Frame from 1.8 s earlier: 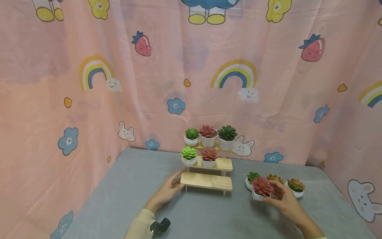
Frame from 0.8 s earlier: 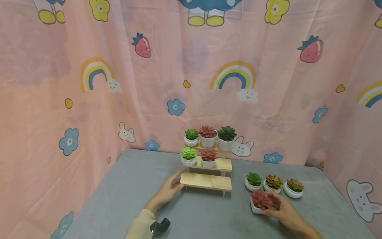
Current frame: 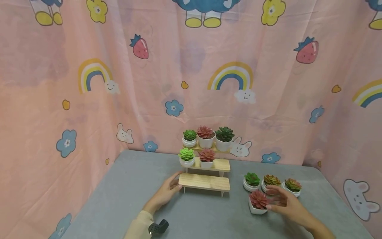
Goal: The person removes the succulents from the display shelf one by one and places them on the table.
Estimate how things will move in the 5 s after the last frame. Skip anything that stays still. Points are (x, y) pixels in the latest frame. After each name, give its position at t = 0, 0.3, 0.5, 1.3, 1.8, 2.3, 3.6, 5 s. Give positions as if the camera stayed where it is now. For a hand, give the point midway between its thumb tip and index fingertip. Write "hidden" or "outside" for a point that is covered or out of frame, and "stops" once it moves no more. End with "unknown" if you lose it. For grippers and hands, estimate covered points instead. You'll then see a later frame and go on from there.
red succulent in white angular pot: (207, 158) (207, 158) (207, 158) (207, 158) (207, 158) (207, 158) (213, 161) (245, 172)
right hand: (270, 193) (271, 182) (266, 177) (238, 163) (222, 158) (216, 156) (220, 159) (252, 170)

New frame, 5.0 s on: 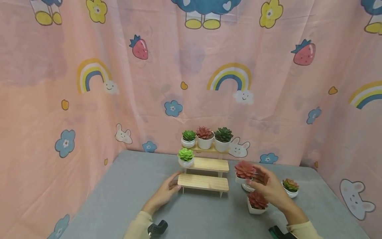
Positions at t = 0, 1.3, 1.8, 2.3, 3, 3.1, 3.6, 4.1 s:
red succulent in white angular pot: (244, 173) (276, 186) (279, 195) (281, 201) (279, 203) stops
right hand: (251, 170) (285, 185) (287, 193) (288, 199) (288, 202) (286, 202) (289, 201) (291, 197)

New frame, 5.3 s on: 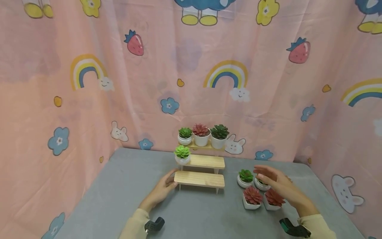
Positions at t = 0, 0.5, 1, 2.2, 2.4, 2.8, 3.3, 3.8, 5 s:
lime green succulent in round white pot: (182, 155) (182, 155) (182, 155) (182, 155) (182, 155) (182, 155) (182, 154) (183, 155) (203, 164)
right hand: (261, 169) (241, 167) (223, 163) (202, 154) (199, 153) (194, 152) (188, 153) (188, 155) (207, 164)

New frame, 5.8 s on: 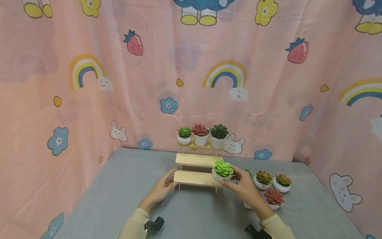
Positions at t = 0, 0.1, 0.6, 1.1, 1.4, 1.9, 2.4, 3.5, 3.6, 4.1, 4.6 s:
lime green succulent in round white pot: (222, 171) (224, 172) (237, 172) (253, 176) (265, 176) (283, 182) (294, 187) (296, 202) (296, 203) (295, 204) (298, 202)
right hand: (227, 170) (228, 170) (241, 171) (258, 174) (270, 174) (288, 181) (299, 186) (300, 202) (300, 203) (300, 205) (306, 190)

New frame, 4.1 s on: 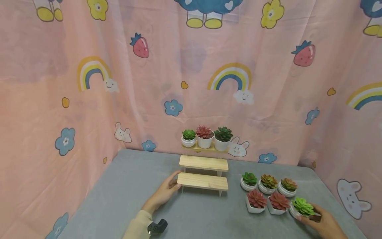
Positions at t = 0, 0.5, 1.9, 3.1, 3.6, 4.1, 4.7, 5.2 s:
dark green succulent in tall white pot: (223, 139) (223, 139) (223, 139) (223, 139) (223, 139) (223, 139) (227, 140) (232, 145)
right hand: (307, 210) (312, 195) (261, 157) (234, 139) (232, 137) (228, 136) (231, 138) (237, 142)

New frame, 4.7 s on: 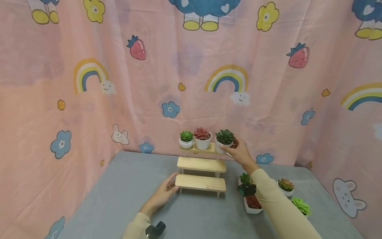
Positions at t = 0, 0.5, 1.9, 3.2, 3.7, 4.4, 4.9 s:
dark green succulent in tall white pot: (224, 141) (230, 146) (247, 182) hidden hidden (262, 227) (262, 227)
right hand: (228, 139) (235, 143) (251, 177) unknown

